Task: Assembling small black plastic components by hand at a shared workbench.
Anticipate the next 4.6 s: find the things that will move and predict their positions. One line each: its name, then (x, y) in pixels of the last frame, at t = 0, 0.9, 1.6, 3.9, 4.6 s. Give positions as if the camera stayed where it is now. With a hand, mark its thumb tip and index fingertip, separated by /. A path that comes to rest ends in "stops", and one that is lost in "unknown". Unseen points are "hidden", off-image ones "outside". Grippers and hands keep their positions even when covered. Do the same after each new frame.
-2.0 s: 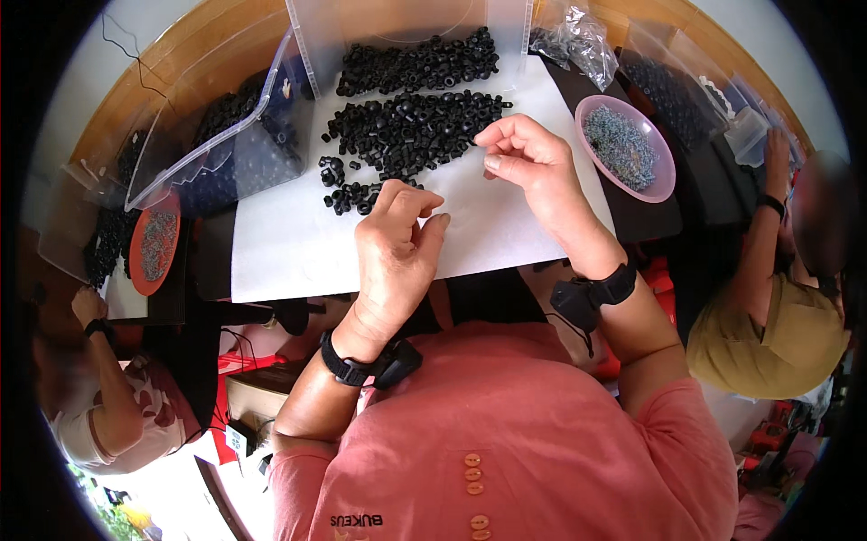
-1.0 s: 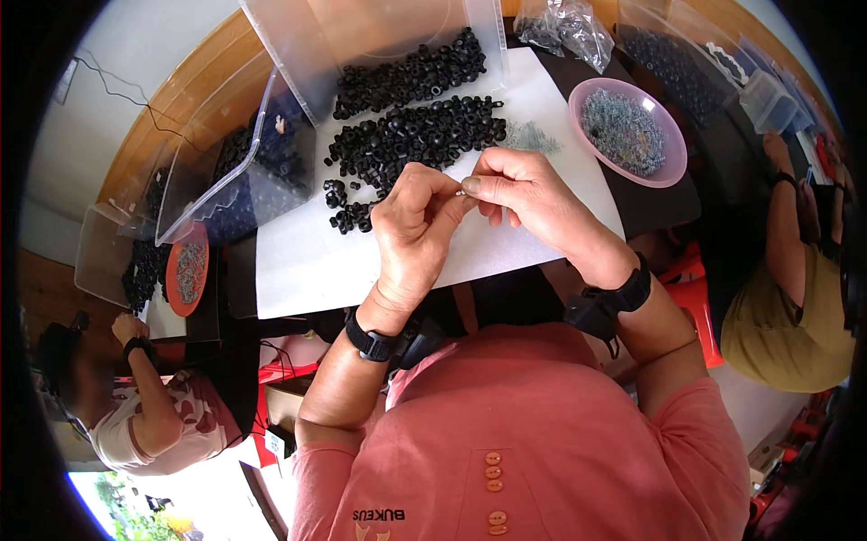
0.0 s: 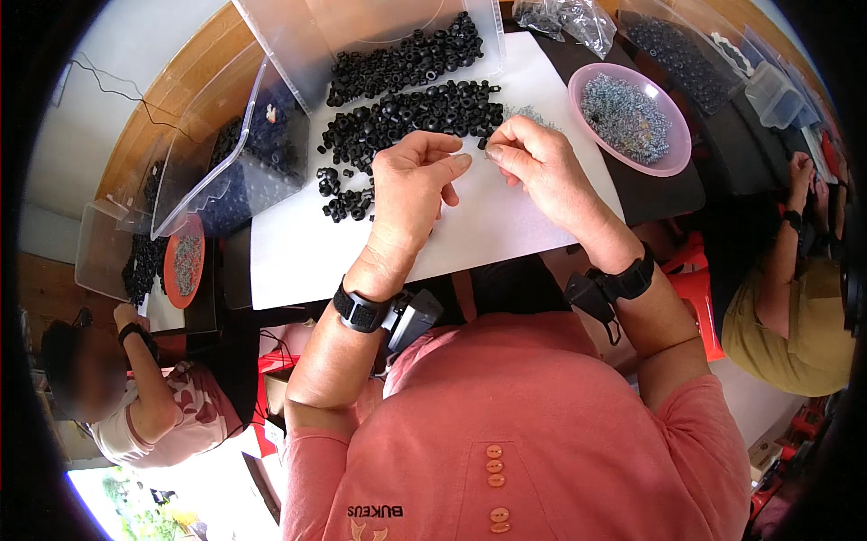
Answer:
small black plastic cap: hidden (434, 220) hidden (383, 195) (393, 196)
left hand: (464, 157)/(459, 154) (431, 230)/(429, 215) (404, 224)/(413, 227) (382, 201)/(385, 190) (396, 201)/(392, 191)
right hand: (491, 149)/(498, 154) (503, 153)/(507, 159) (428, 244)/(408, 219) (430, 237)/(431, 228) (448, 212)/(447, 208)

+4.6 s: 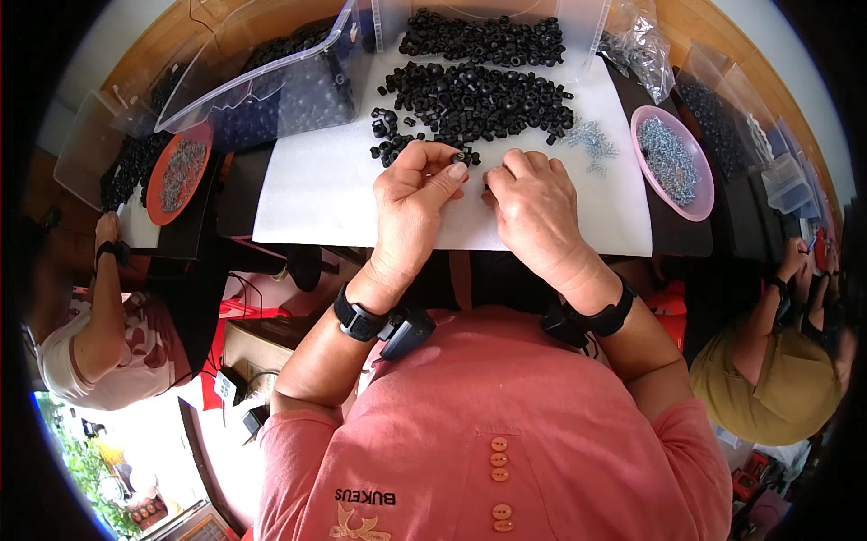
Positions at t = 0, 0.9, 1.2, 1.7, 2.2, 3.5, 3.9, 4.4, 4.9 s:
small black plastic cap: (458, 160) (471, 180) (473, 182) (473, 183) (473, 184) (473, 188) stops
left hand: (461, 165)/(457, 155) (472, 185)/(473, 181) (472, 187)/(472, 184) (470, 187)/(471, 184) (469, 187)/(470, 184) (473, 193)/(472, 190) stops
right hand: (500, 194)/(500, 190) (480, 178)/(477, 168) (484, 176)/(479, 167) (482, 175)/(475, 163) (485, 173)/(480, 162) (487, 179)/(480, 169) (488, 180)/(484, 172) (498, 185)/(483, 173) (496, 180)/(482, 170)

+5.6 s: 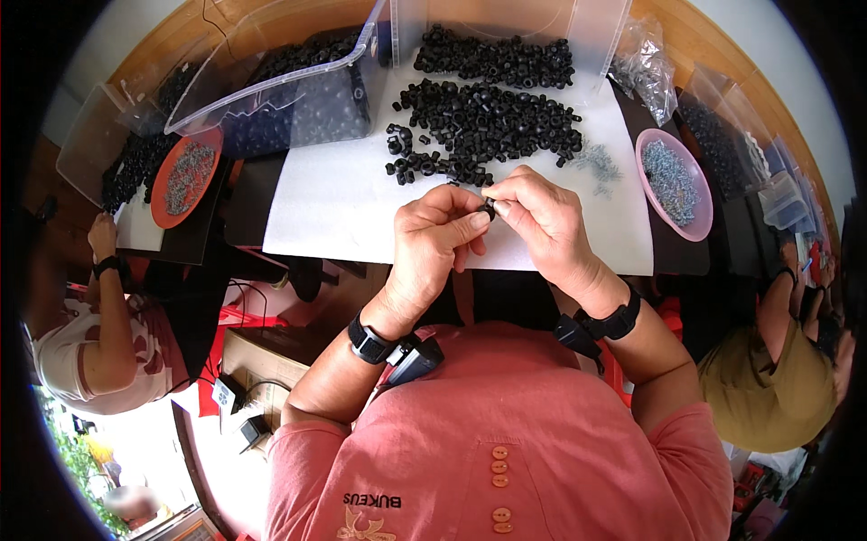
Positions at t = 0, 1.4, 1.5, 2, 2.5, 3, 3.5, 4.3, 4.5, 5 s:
small black plastic cap: hidden hidden hidden hidden hidden hidden (430, 170) (446, 164) (471, 195) (502, 228)
left hand: (484, 213)/(482, 212) (488, 210)/(494, 213) (485, 211)/(491, 214) (480, 215)/(486, 216) (479, 216)/(484, 218) (441, 205)/(446, 200) (456, 227)/(459, 221) (443, 216)/(446, 206) (457, 208)/(460, 195) (489, 223)/(497, 227)
right hand: (501, 200)/(496, 194) (492, 213)/(498, 202) (491, 214)/(498, 205) (488, 214)/(493, 207) (475, 220)/(488, 217) outside (443, 164)/(429, 161) (450, 164)/(438, 154) (484, 199)/(461, 162) (510, 240)/(510, 209)

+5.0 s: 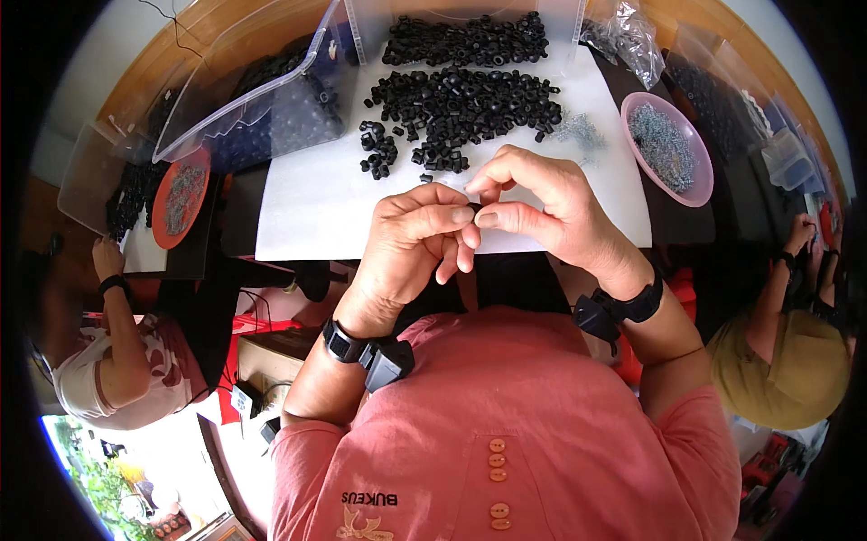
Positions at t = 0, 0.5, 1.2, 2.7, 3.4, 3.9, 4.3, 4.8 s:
small black plastic cap: (475, 211) (476, 206) (471, 205) (434, 190) (468, 189) (460, 191) stops
tiny metal spring: hidden hidden (468, 194) (442, 189) (491, 181) hidden hidden hidden
left hand: (462, 207)/(472, 210) (470, 206)/(476, 205) (464, 209)/(470, 204) (429, 196)/(432, 185) (465, 197)/(464, 187) (463, 200)/(458, 190) stops
right hand: (485, 222)/(479, 190) (526, 177)/(527, 170) (477, 196)/(474, 190) (460, 193)/(454, 185) (491, 189)/(485, 174) (521, 177)/(517, 175) (518, 172)/(511, 167) (512, 166)/(518, 156)

